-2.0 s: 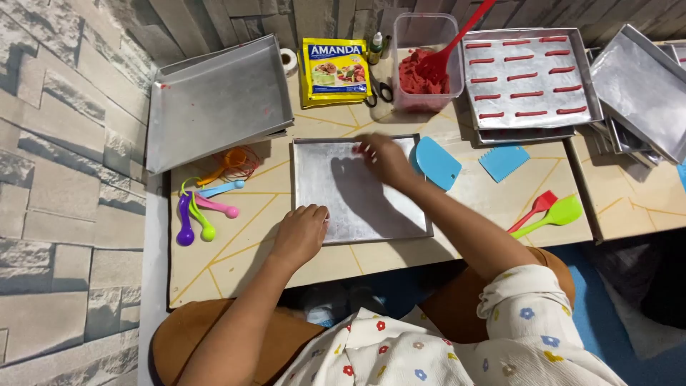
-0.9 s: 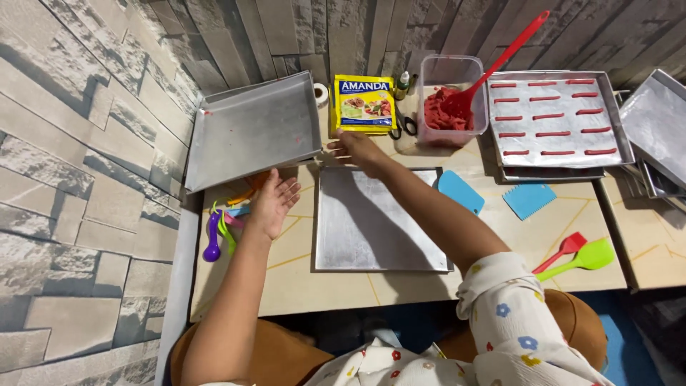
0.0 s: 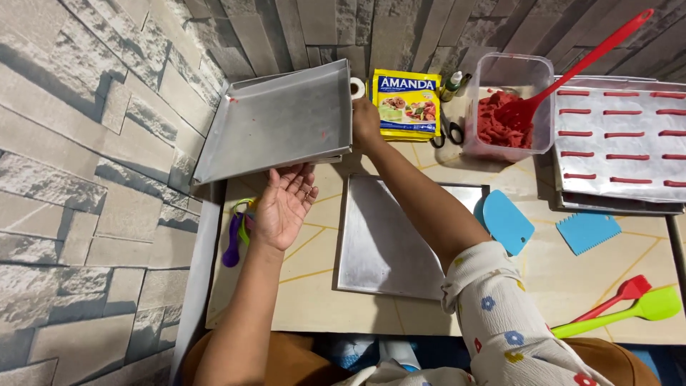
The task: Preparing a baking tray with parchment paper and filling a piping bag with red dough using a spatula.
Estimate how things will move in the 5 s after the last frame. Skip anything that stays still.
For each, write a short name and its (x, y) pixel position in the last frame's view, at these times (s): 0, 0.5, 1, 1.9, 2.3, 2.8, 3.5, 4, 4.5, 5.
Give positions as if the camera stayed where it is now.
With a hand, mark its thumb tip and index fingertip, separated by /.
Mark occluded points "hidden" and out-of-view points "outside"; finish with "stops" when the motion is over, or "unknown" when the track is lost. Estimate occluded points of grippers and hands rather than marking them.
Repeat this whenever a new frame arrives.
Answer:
stack of metal baking trays: (281, 123) (290, 125) (418, 232) (414, 257) (416, 257) (416, 257) (420, 264) stops
bunch of translucent piping bags: hidden hidden (288, 114) (288, 114) (284, 112) (280, 114) (329, 98) (416, 223) (418, 249) (418, 253)
left hand: (271, 169)/(299, 163) (329, 219)/(335, 198) (252, 191)/(256, 177) (288, 155)/(280, 132) (275, 146)/(274, 142) (271, 129)/(269, 132) (313, 119)/(300, 92) (388, 225)/(388, 203) (437, 273)/(423, 233) (411, 247)/(406, 242)
right hand: (355, 107)/(343, 117) (348, 114)/(350, 110) (483, 188)/(478, 194) (483, 238)/(493, 231) (492, 233)/(499, 229) (496, 230)/(500, 226) (502, 223)/(502, 209) (472, 214)/(433, 208) (428, 236)/(428, 219) (417, 245)/(418, 234)

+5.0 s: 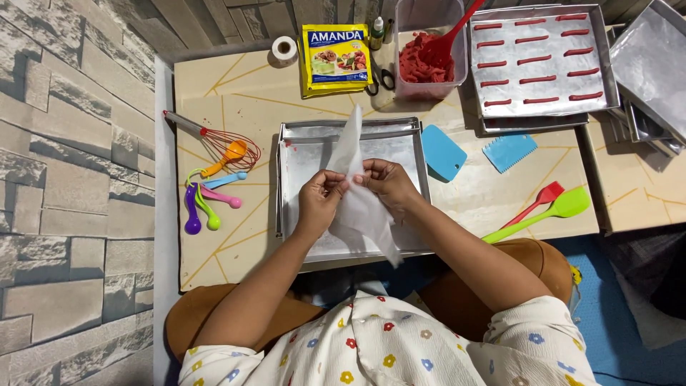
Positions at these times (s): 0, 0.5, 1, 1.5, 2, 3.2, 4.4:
bunch of translucent piping bags: (357, 188) (358, 190) (357, 175) (355, 189) (352, 180) (305, 154) (224, 86)
single clear piping bag: hidden hidden (308, 180) (345, 202) (330, 186) (374, 159) (476, 150)
left hand: (347, 181)/(343, 178) (339, 176)/(337, 178) (291, 153)/(290, 157) (334, 174)/(335, 177) (297, 156)/(299, 158) (280, 146)/(277, 137) (294, 177)/(277, 160)
right hand: (352, 178)/(353, 170) (364, 167)/(365, 169) (378, 162)/(374, 160) (372, 173)/(362, 171) (373, 168)/(372, 166) (391, 170)/(388, 152) (537, 134)/(531, 125)

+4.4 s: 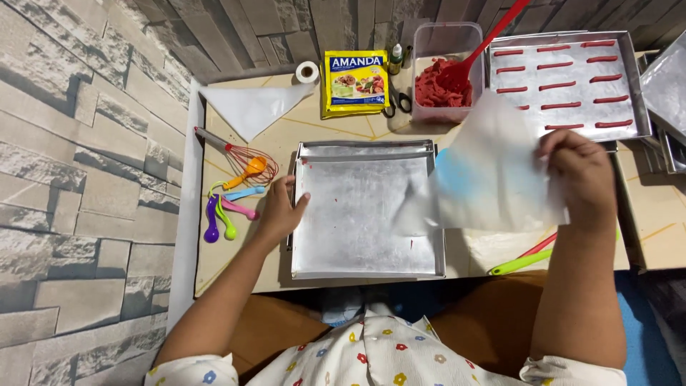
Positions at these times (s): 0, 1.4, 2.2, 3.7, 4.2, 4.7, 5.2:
stack of metal baking trays: (367, 210) (342, 196) (256, 132) (234, 119) stops
single clear piping bag: (488, 177) (492, 179) (481, 181) (392, 271) (333, 238) (316, 229) (310, 225)
left hand: (306, 195)/(292, 178) (281, 198)/(278, 189) (244, 182)/(242, 180) (360, 261)/(361, 220) (318, 205)/(317, 204) (297, 198)/(296, 199) (286, 193)/(289, 195)
right hand: (552, 164)/(544, 155) (521, 159)/(519, 155) (507, 160)/(505, 156) (383, 250)/(366, 249) (422, 181)/(420, 171) (434, 122)/(429, 119) (449, 115)/(445, 109)

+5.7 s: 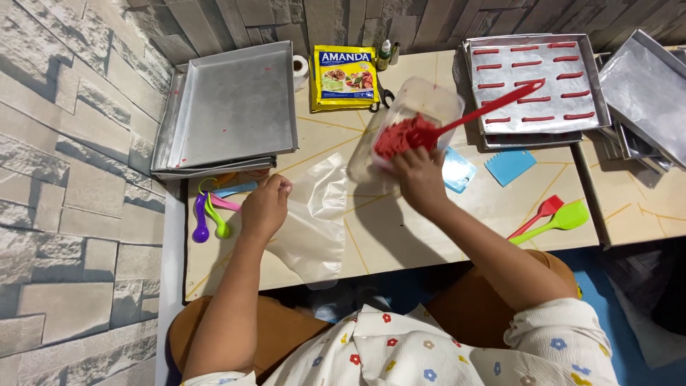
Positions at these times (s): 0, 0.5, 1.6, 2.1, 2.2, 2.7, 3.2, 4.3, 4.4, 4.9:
single clear piping bag: (313, 218) (312, 225) (312, 225) (312, 225) (312, 225) (312, 225) (321, 225) (368, 220) (368, 221) (344, 216)
clear plastic tub of red dough: (416, 127) (400, 157) (389, 156) (408, 149) stops
left hand: (288, 189)/(287, 189) (150, 177)/(121, 166) (188, 186)/(163, 199) (181, 187)/(140, 195) (178, 188)/(134, 193) (286, 192)/(288, 188) (329, 210)/(311, 175) (367, 229)/(361, 211) (369, 228)/(363, 211) (314, 180)/(314, 185)
right hand: (386, 170)/(396, 167) (408, 189)/(401, 178) (404, 195)/(397, 187) (430, 175)/(425, 166) (436, 170)/(432, 162) (452, 163)/(438, 159) (446, 164)/(435, 159) (380, 202)/(382, 201) (380, 202)/(382, 201) (367, 225)/(368, 198)

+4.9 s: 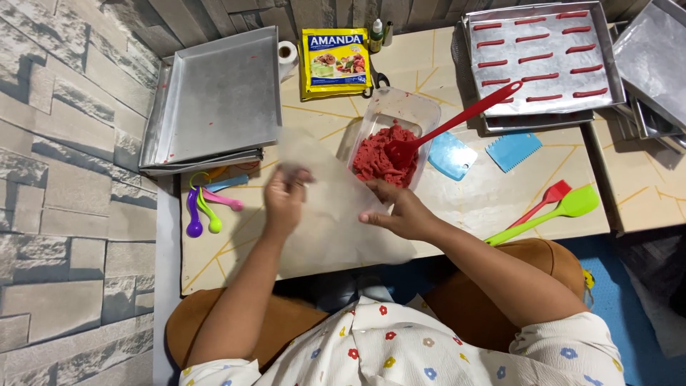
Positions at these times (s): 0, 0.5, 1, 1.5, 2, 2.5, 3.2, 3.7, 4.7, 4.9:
single clear piping bag: (334, 209) (323, 176) (322, 191) (291, 180) (351, 191) (347, 178) (352, 169) (345, 195) (353, 201) (350, 203)
left hand: (304, 172)/(304, 178) (260, 167)/(255, 159) (251, 165)/(258, 174) (185, 166)/(190, 173) (354, 210)/(336, 222) (313, 183)/(307, 183) (351, 201)/(335, 171) (331, 189)/(321, 196) (345, 194)/(334, 203) (345, 193)/(333, 204)
right hand: (357, 218)/(359, 191) (408, 164)/(407, 163) (404, 172)/(404, 173) (406, 163)/(403, 151) (344, 236)/(343, 213) (380, 159)/(379, 162) (380, 154)/(387, 147) (352, 185)/(359, 173) (356, 179)/(362, 177) (350, 186)/(360, 185)

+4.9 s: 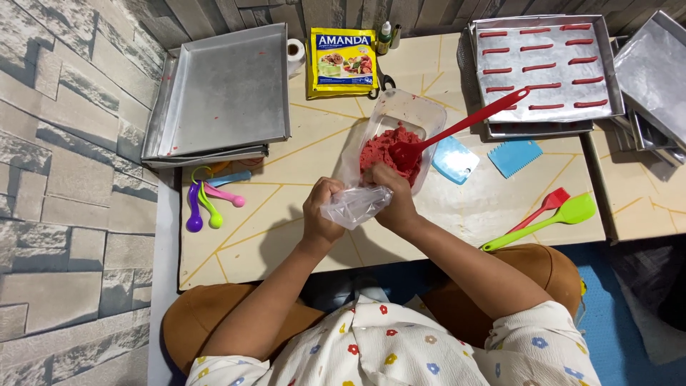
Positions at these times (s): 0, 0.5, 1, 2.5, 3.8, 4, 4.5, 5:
single clear piping bag: (355, 203) (341, 198) (349, 185) (324, 184) (298, 180) (291, 193) (321, 223) (291, 212)
long red spatula: (458, 127) (458, 127) (458, 127) (458, 127) (463, 138) (462, 141) (477, 136) (453, 150)
left hand: (351, 192)/(338, 203) (335, 182)/(325, 180) (327, 173)/(330, 171) (329, 178)/(333, 165) (301, 202)/(292, 197) (277, 206)/(274, 207) (311, 187)/(323, 172) (348, 208)/(374, 185)
right hand: (355, 186)/(365, 185) (347, 197)/(348, 191) (368, 178)/(364, 170) (354, 201)/(349, 196) (443, 151)/(433, 146) (442, 153)/(428, 151) (466, 131)/(460, 134) (431, 157)/(422, 156)

